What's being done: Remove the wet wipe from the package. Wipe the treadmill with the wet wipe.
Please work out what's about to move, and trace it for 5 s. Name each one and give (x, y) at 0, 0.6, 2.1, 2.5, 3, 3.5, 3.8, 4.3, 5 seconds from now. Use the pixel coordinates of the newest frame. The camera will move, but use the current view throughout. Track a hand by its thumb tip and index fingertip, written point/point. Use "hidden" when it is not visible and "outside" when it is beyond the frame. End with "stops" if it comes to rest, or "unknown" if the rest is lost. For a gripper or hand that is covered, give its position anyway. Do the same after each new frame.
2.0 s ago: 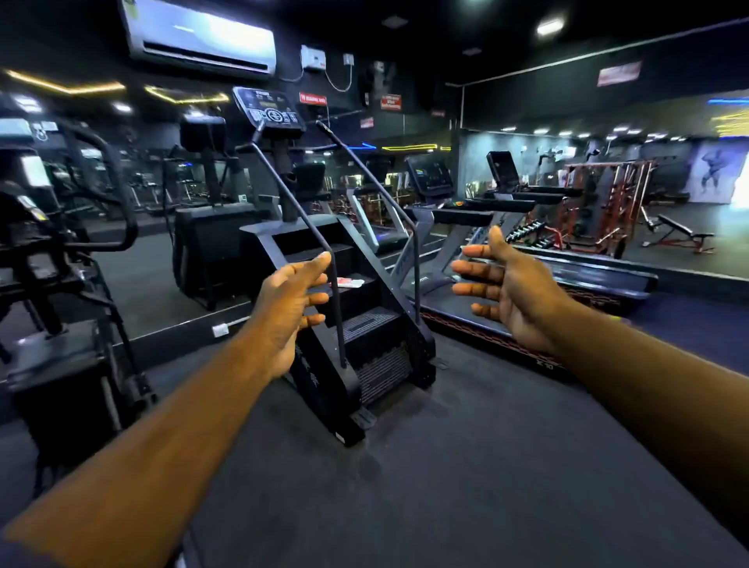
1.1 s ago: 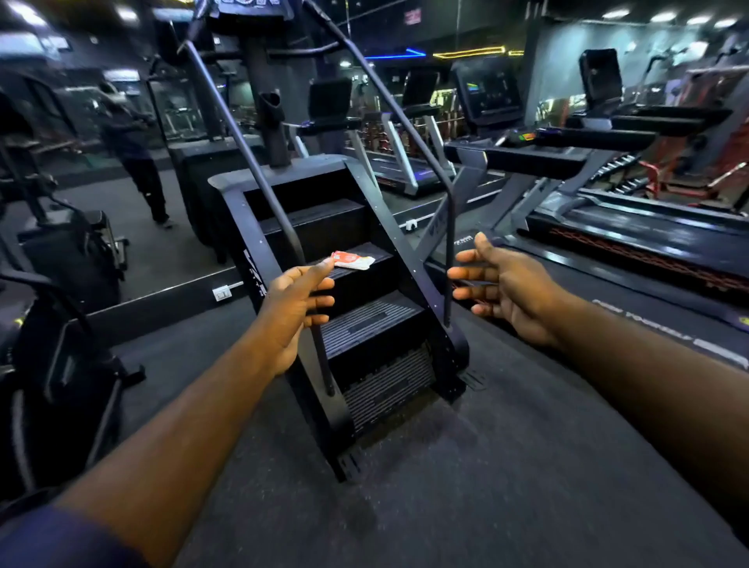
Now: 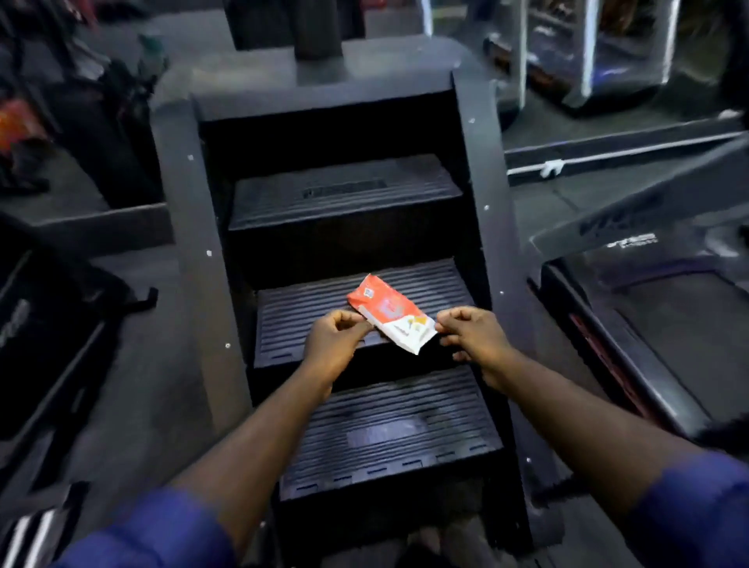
white wet wipe: hidden hidden (438, 319) (520, 480) hidden hidden hidden hidden hidden
left hand: (371, 323)/(367, 325) (398, 325)/(378, 301) (420, 332)/(424, 306) (506, 474)/(513, 481) unknown
right hand: (440, 322)/(438, 327) (401, 322)/(405, 310) (455, 317)/(453, 322) (529, 500)/(541, 493) unknown

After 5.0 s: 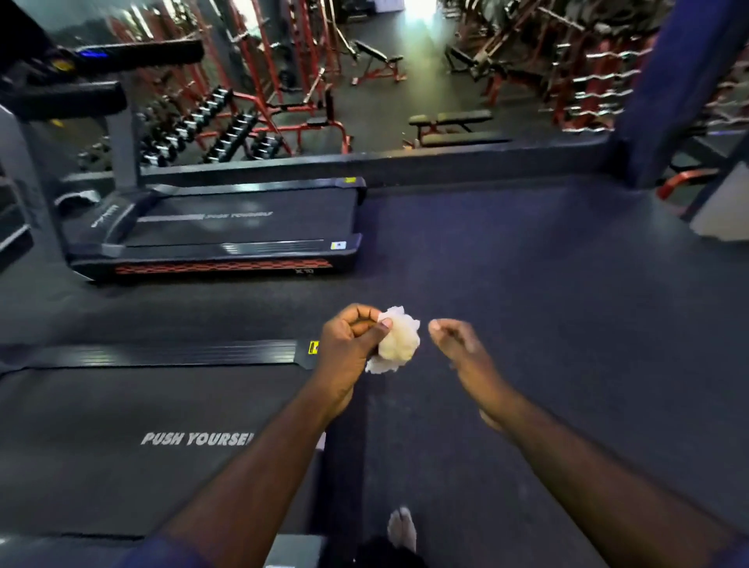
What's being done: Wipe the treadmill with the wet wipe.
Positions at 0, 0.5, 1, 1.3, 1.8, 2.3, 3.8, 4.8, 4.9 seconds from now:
white wet wipe: (396, 340) (394, 191) (406, 126) (382, 107) (322, 99) (269, 81) (145, 21) (95, 28) (89, 32)
left hand: (387, 322)/(382, 322) (378, 170)/(375, 169) (379, 114)/(377, 114) (348, 97)/(346, 99) (296, 92)/(295, 95) (249, 79)/(249, 82) (120, 13)/(121, 16) (83, 38)/(81, 41) (78, 44)/(76, 47)
right hand: (427, 322)/(430, 329) (402, 184)/(406, 183) (410, 120)/(406, 124) (377, 97)/(376, 102) (323, 94)/(319, 99) (267, 77)/(263, 78) (143, 16)/(143, 20) (92, 24)/(92, 26) (84, 28)/(84, 31)

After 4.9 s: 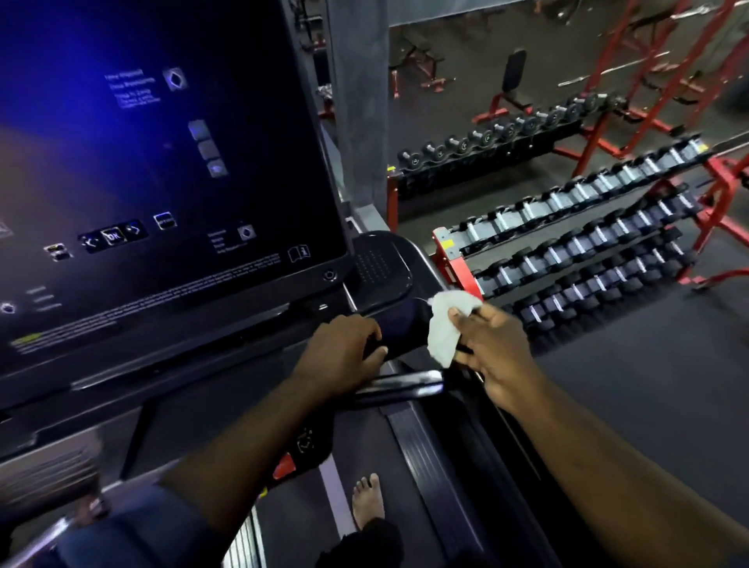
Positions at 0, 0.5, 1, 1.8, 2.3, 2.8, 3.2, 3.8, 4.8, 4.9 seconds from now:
white wet wipe: (448, 324) (378, 290) (375, 259) (381, 272) (406, 286) (424, 267) (400, 237) (394, 228) (471, 325) (485, 356)
left hand: (381, 349)/(374, 341) (359, 336)/(342, 346) (360, 333)/(345, 345) (359, 332)/(344, 344) (361, 331)/(345, 345) (385, 329)/(374, 334) (396, 308)/(393, 288) (402, 301)/(394, 297) (440, 374)/(406, 378) (442, 378)/(409, 382)
right hand: (447, 310)/(444, 303) (376, 317)/(357, 294) (365, 299)/(352, 272) (376, 288)/(358, 261) (392, 321)/(392, 282) (419, 307)/(424, 266) (405, 249)/(397, 232) (398, 238)/(392, 231) (476, 349)/(466, 324) (485, 380)/(476, 353)

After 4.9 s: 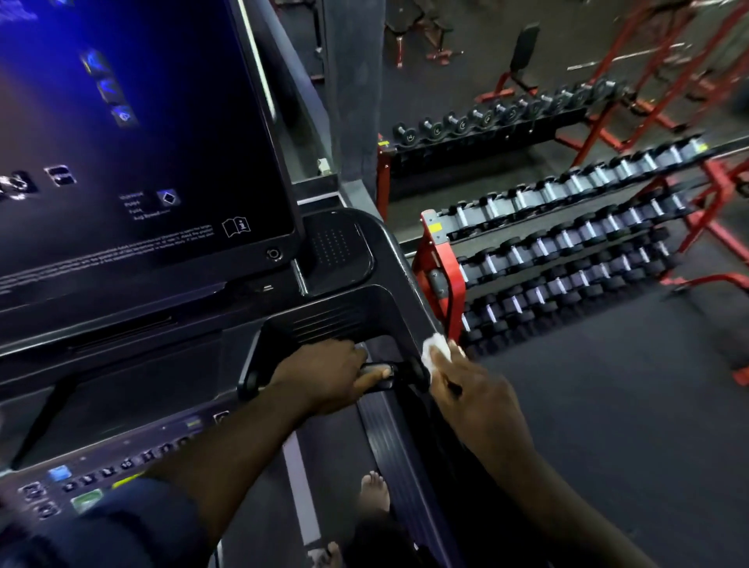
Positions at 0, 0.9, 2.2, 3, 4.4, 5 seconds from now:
white wet wipe: (435, 351) (431, 363) (375, 326) (304, 332) (281, 334) (338, 318)
left hand: (387, 372)/(355, 373) (390, 388)/(352, 371) (383, 394)/(350, 367) (298, 377)/(241, 337) (300, 384)/(252, 328) (295, 382)/(250, 328)
right hand: (432, 376)/(427, 347) (422, 383)/(423, 348) (391, 353)/(383, 341) (333, 352)/(300, 340) (300, 344)/(288, 340) (348, 332)/(339, 329)

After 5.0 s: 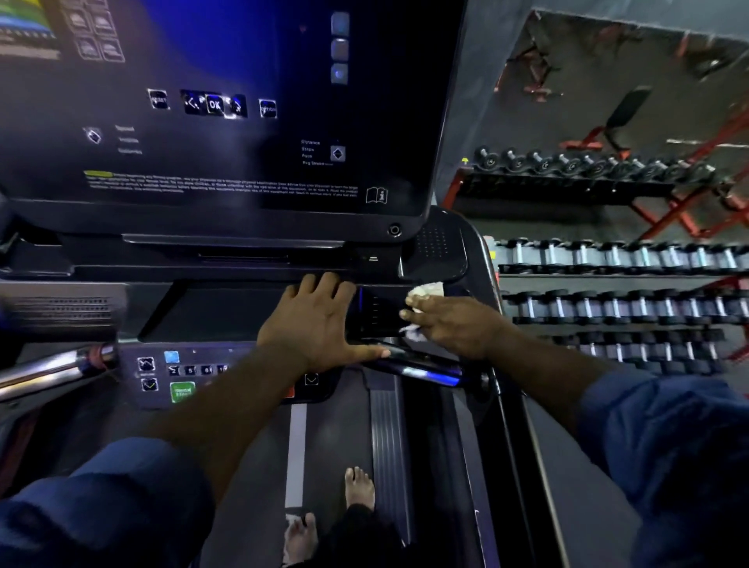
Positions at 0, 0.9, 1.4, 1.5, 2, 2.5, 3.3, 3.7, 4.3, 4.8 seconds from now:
white wet wipe: (421, 307) (480, 339) (399, 340) (382, 334) (379, 338) (452, 358) (378, 351) (390, 386) (377, 371) (393, 376)
left hand: (387, 349)/(350, 288) (377, 380)/(362, 306) (361, 368)/(365, 315) (362, 367)/(363, 316) (353, 360)/(364, 320) (356, 376)/(368, 315) (358, 376)/(373, 325) stops
right hand: (427, 322)/(418, 317) (480, 373)/(479, 370) (374, 366)/(379, 332) (369, 376)/(367, 337) (366, 373)/(364, 338) (428, 382)/(432, 348) (393, 386)/(397, 369) (373, 385)/(395, 373) (420, 391)/(414, 367) (409, 394)/(422, 385)

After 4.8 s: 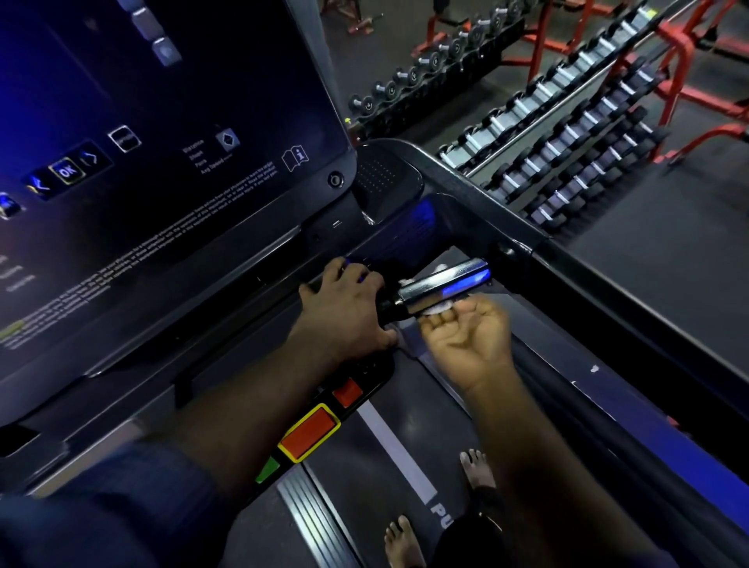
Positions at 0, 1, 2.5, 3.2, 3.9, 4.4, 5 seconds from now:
white wet wipe: (433, 307) (408, 286) (591, 258) (596, 256) outside outside outside
left hand: (399, 334)/(380, 281) (396, 330)/(381, 270) (519, 303)/(517, 225) (502, 295)/(527, 239) (559, 340)/(603, 277) (685, 421)/(706, 344) outside
right hand: (459, 307)/(462, 296) (388, 321)/(377, 297) (529, 314)/(570, 249) (523, 300)/(577, 241) (705, 422)/outside outside outside

